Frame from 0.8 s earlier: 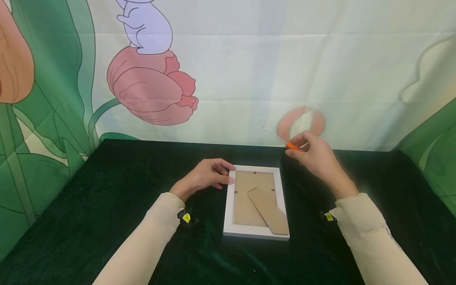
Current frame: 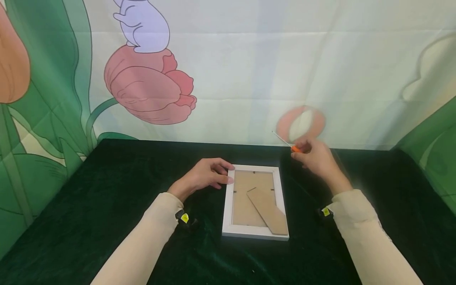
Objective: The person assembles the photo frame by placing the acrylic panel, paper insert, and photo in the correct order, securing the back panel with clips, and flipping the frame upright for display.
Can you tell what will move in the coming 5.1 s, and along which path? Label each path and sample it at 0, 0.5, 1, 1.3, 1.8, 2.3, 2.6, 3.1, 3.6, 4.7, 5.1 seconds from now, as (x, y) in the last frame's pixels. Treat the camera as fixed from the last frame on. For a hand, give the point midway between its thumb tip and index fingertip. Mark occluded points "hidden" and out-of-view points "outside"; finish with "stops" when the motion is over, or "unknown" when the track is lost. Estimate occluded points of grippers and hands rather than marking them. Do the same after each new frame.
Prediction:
orange-handled screwdriver: (294, 148) (298, 155) (299, 158) (298, 160) (297, 160) (298, 159) (291, 158) stops
white photo frame: (254, 200) (254, 200) (254, 200) (254, 200) (254, 200) (254, 200) (254, 200) (254, 200) (255, 202) (258, 190) (257, 187)
right hand: (290, 151) (293, 156) (294, 158) (294, 159) (294, 159) (294, 157) (291, 153) (277, 155) (273, 172) stops

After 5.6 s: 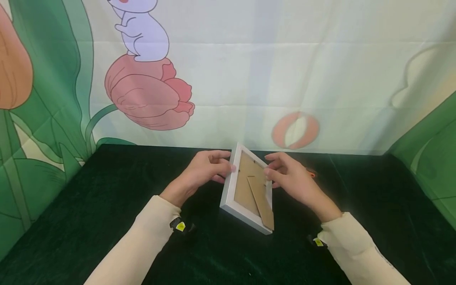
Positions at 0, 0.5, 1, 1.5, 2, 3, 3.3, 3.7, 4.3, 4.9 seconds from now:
white photo frame: (251, 188) (252, 187) (254, 187) (258, 186) (263, 185) (273, 183) (272, 183) (269, 177) (266, 173) (262, 167)
left hand: (233, 158) (237, 156) (240, 156) (247, 157) (248, 166) (256, 187) (253, 184) (246, 176) (242, 167) (234, 157)
right hand: (262, 165) (251, 165) (251, 162) (254, 157) (260, 153) (271, 154) (276, 153) (280, 149) (282, 144) (283, 146)

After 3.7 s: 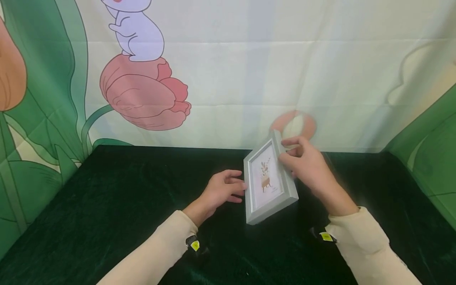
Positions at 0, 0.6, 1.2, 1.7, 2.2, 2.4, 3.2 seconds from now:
white photo frame: (266, 177) (263, 172) (259, 166) (254, 165) (251, 167) (250, 169) (246, 177)
left hand: (244, 176) (239, 166) (231, 156) (227, 152) (227, 154) (227, 157) (225, 165)
right hand: (277, 148) (279, 143) (280, 145) (275, 149) (271, 152) (269, 155) (264, 167)

